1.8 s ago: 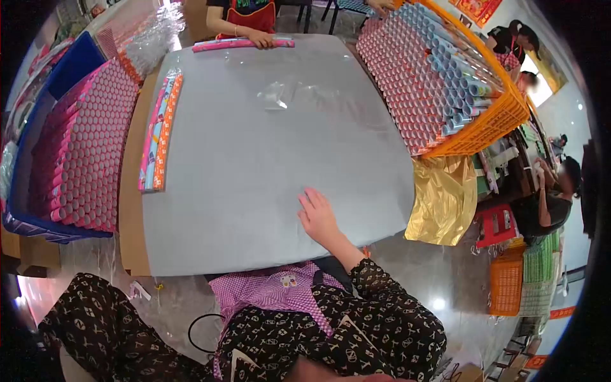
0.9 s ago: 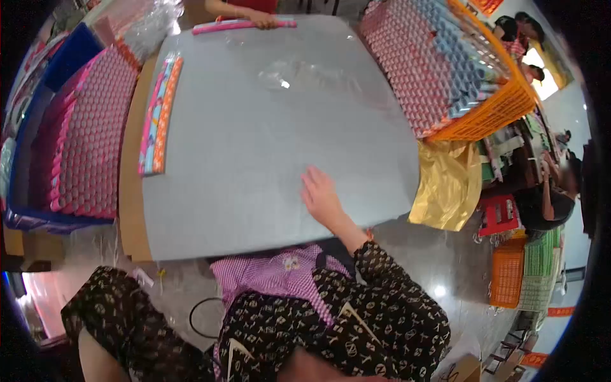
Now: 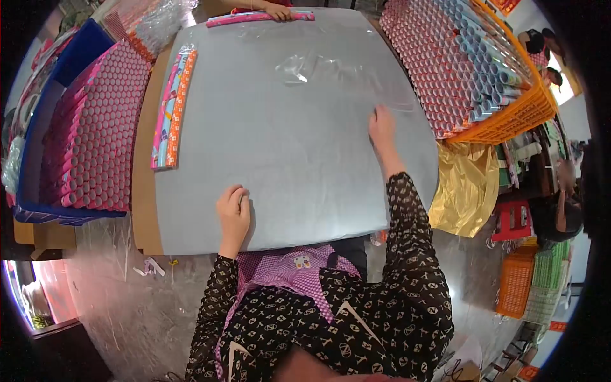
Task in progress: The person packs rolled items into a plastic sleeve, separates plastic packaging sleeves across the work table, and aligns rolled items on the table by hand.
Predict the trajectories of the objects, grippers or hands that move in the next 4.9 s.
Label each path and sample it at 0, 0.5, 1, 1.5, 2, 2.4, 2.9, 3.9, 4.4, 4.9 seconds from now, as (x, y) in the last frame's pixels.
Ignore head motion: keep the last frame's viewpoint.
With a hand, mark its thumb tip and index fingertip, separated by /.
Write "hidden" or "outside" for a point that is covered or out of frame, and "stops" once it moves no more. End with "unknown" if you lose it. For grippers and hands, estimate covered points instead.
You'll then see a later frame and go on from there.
clear plastic sleeve: (344, 76) (344, 76) (337, 71) (336, 65) (301, 120) (255, 182) (247, 169) (265, 176) (290, 218) (276, 200)
left hand: (245, 198)/(244, 191) (243, 197)/(244, 193) (243, 198)/(244, 194) (242, 197)/(243, 194) (240, 197)/(241, 192) (228, 196)/(219, 182) (230, 196)/(217, 182) (235, 204)/(233, 190) (253, 225)/(259, 212) (221, 222)/(210, 203)
right hand: (372, 114)/(375, 107) (364, 88)/(371, 82) (364, 87)/(366, 86) (376, 70)/(376, 71) (289, 147)/(289, 143) (261, 218)/(259, 214) (285, 174)/(279, 163) (312, 133)/(310, 118) (286, 172)/(277, 154) (297, 156)/(292, 144)

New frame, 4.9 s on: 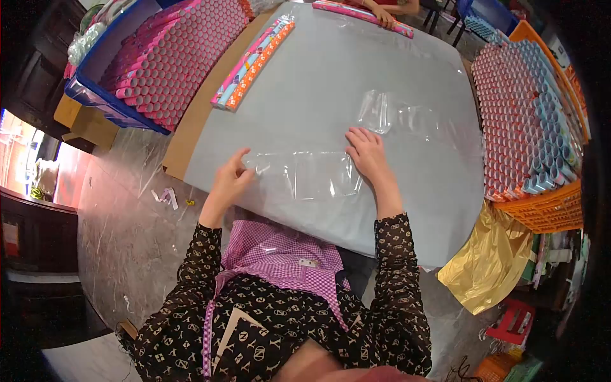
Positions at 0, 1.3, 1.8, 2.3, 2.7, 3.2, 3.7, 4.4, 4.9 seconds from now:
clear plastic sleeve: (310, 175) (327, 147) (336, 150) (302, 147) (310, 151) (312, 155) (312, 155) (316, 155) (381, 201)
left hand: (250, 172)/(248, 151) (280, 237)/(279, 192) (268, 204)/(274, 188) (202, 164)/(205, 162) (199, 168)/(202, 168) (203, 169)/(206, 169) (204, 168)/(205, 168) (222, 157)/(224, 146) (283, 182)/(290, 175)
right hand: (348, 148)/(349, 135) (395, 132)/(395, 131) (414, 133)/(416, 130) (420, 137)/(424, 133) (425, 138)/(429, 134) (431, 140)/(435, 137) (434, 142)/(438, 139) (417, 126)/(419, 116) (284, 181)/(271, 161)

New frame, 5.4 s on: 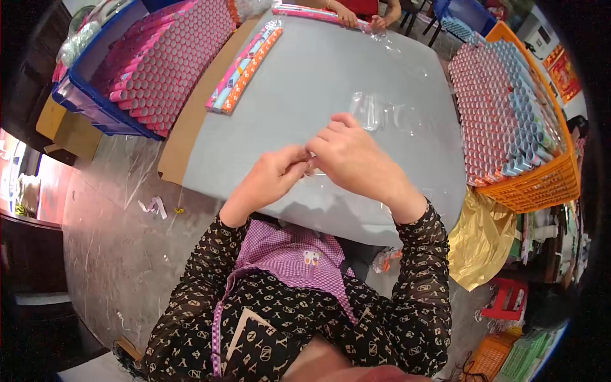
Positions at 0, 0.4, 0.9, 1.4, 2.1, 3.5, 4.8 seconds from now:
clear plastic sleeve: (358, 196) (343, 179) (345, 135) (322, 147) (313, 160) (302, 151) (306, 166)
left hand: (307, 165)/(309, 154) (336, 190)/(339, 176) (300, 144)/(302, 143) (229, 117)/(231, 113) (239, 128)/(236, 124) (214, 129)/(206, 130) (196, 136)/(198, 142)
right hand: (319, 161)/(317, 152) (319, 129)/(318, 124) (461, 115)/(465, 113) (426, 160)/(423, 156) (397, 166)/(395, 173) (417, 174)/(414, 173) (416, 172)/(410, 173)

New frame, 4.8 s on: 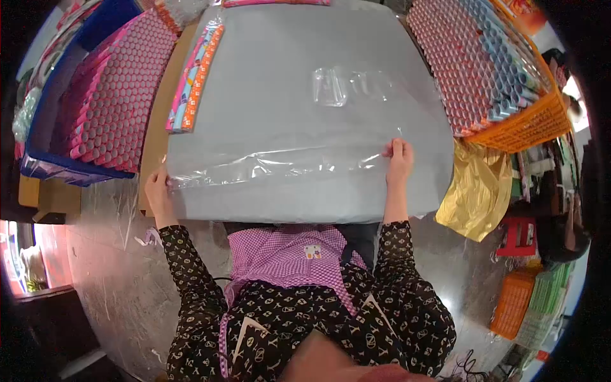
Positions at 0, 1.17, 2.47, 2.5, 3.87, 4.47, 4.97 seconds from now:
clear plastic sleeve: (282, 164) (257, 170) (231, 184) (231, 184) (273, 162) (279, 156) (275, 156)
left hand: (163, 166)/(167, 171) (176, 159)/(176, 167) (298, 175)/(289, 177) (298, 175)/(289, 177) (259, 183)/(252, 162) (210, 176)/(208, 173) (162, 169)/(163, 163)
right hand: (398, 139)/(392, 141) (395, 141)/(390, 138) (316, 165)/(315, 158) (316, 166)/(315, 157) (368, 153)/(369, 157) (385, 156)/(379, 159) (385, 157)/(379, 157)

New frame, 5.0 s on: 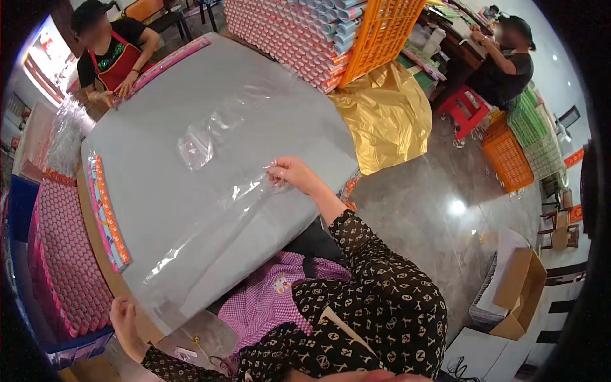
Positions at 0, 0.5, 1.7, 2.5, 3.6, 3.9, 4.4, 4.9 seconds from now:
left hand: (130, 305)/(127, 301) (133, 290)/(129, 284) (185, 256)/(171, 246) (193, 238)/(180, 226) (188, 238)/(174, 227) (182, 239)/(172, 234) (163, 249)/(157, 246) (132, 303)/(129, 301)
right hand: (270, 170)/(267, 173) (270, 169)/(265, 170) (244, 159)/(243, 162) (242, 122)/(247, 100) (243, 113)/(244, 101) (243, 126)/(241, 115) stops

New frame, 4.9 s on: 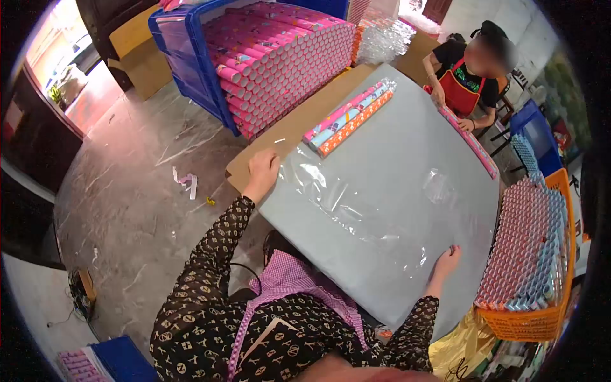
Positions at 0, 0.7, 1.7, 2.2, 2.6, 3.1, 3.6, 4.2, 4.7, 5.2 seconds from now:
pink wrapping paper roll: hidden hidden (283, 17) (286, 21) (294, 27) (337, 69) (358, 180) (379, 219) (385, 249) (405, 295)
left hand: (279, 160)/(278, 155) (279, 161)/(277, 155) (279, 163)/(277, 153) (279, 164)/(277, 153) (278, 164)/(277, 154) (275, 154)/(273, 151) (350, 168)/(366, 174) (367, 190)/(375, 188) (376, 235)/(377, 229) (350, 225)/(359, 215)
right hand: (450, 250)/(455, 245) (389, 73)/(397, 62) (309, 29)/(315, 22) (316, 32)/(323, 36) (333, 44)/(333, 53) (388, 119)/(380, 125) (400, 250)/(392, 253) (410, 294)/(396, 293) (405, 287)/(410, 271) (423, 319)/(428, 305)

